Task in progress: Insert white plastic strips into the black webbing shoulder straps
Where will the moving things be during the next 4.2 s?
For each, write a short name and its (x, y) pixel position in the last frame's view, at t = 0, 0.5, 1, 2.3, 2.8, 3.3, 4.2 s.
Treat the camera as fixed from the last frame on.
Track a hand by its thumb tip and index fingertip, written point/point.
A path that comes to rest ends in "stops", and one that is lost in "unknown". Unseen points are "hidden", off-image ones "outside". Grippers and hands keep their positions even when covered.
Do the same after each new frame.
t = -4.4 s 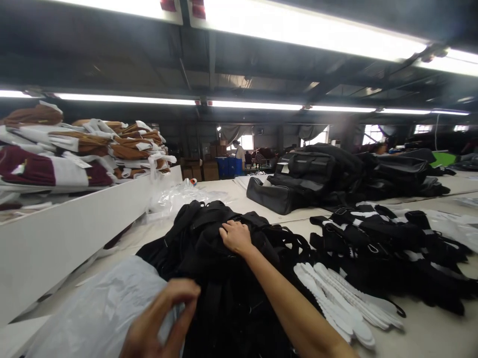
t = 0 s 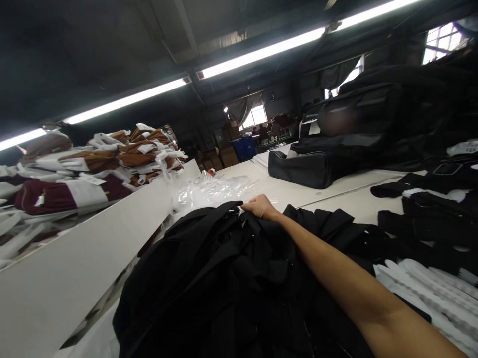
pile of black webbing straps: (232, 288) (225, 286) (230, 319) outside outside stops
right hand: (243, 208)/(249, 213) (236, 181)/(254, 197) (251, 204)/(253, 206) unknown

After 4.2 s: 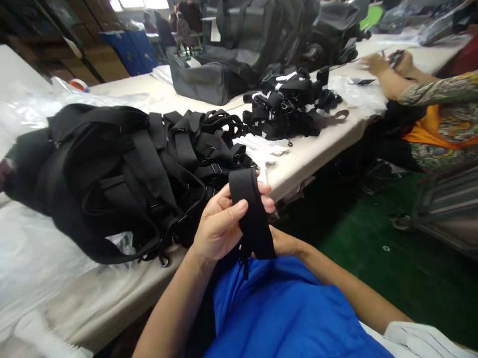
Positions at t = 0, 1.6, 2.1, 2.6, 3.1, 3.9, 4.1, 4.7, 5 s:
black webbing shoulder strap: (251, 214) (340, 197) (285, 199) (272, 196) (244, 206) (222, 200) (219, 195) (253, 227) (266, 239)
left hand: (249, 203)/(255, 177) (241, 228)/(248, 217) (283, 203)/(292, 192) (276, 169)/(295, 167) (250, 167)/(263, 165) (210, 148)/(222, 143) (200, 144)/(213, 138) (217, 214)/(209, 216) (281, 275)/(273, 230)

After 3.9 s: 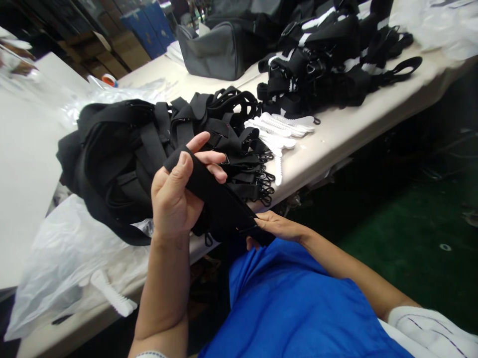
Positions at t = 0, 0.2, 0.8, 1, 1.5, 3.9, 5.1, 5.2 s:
black webbing shoulder strap: (218, 202) (215, 196) (252, 232) (267, 247) (261, 218) (243, 259) (272, 255) (296, 252)
white serrated plastic strip: hidden hidden hidden hidden hidden (300, 93) (314, 235) (315, 237)
left hand: (188, 150)/(208, 139) (175, 145)/(197, 134) (214, 215)/(209, 215) (280, 287)/(279, 233) (250, 216)/(256, 210) (241, 267)/(240, 258) (275, 270)/(272, 247) (298, 264)/(277, 231)
right hand: (253, 221)/(250, 238) (255, 220)/(253, 237) (301, 278)/(291, 282) (274, 266)/(262, 271) (261, 196)/(252, 194) (296, 98)/(291, 110) (306, 235)/(307, 232) (301, 239)/(297, 239)

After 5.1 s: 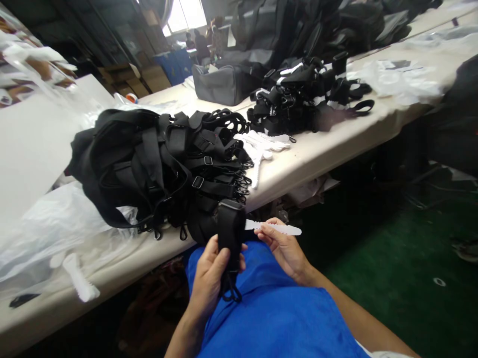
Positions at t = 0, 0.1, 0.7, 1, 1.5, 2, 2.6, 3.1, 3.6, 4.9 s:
black webbing shoulder strap: (230, 239) (253, 240) (252, 230) (249, 223) (246, 222) (242, 236) (242, 241) (244, 241) (245, 242) (255, 216)
white serrated plastic strip: (273, 228) (272, 228) (253, 223) (259, 221) (245, 224) (247, 233) (247, 235) (248, 238) (249, 238) (252, 224)
left hand: (228, 248)/(233, 235) (249, 245)/(243, 224) (251, 229)/(253, 225) (248, 224)/(253, 226) (242, 225)/(242, 222) (248, 238)/(252, 236) (243, 224)/(248, 230) (241, 228)/(246, 233) (243, 231)/(247, 234) (249, 221)/(251, 223)
right hand: (264, 226)/(268, 226) (258, 229)/(258, 231) (256, 224)/(259, 235) (256, 221)/(256, 223) (257, 228)/(251, 225) (249, 231)/(250, 235) (247, 234)/(250, 236) (243, 229)/(248, 230) (246, 229)/(248, 234) (251, 223)/(254, 233)

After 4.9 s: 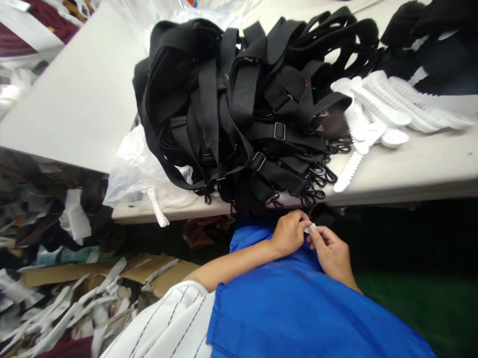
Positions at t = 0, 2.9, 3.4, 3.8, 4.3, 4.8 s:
black webbing shoulder strap: hidden outside (307, 88) (305, 167) (303, 238) (267, 191)
right hand: (310, 229)/(308, 237) outside unknown

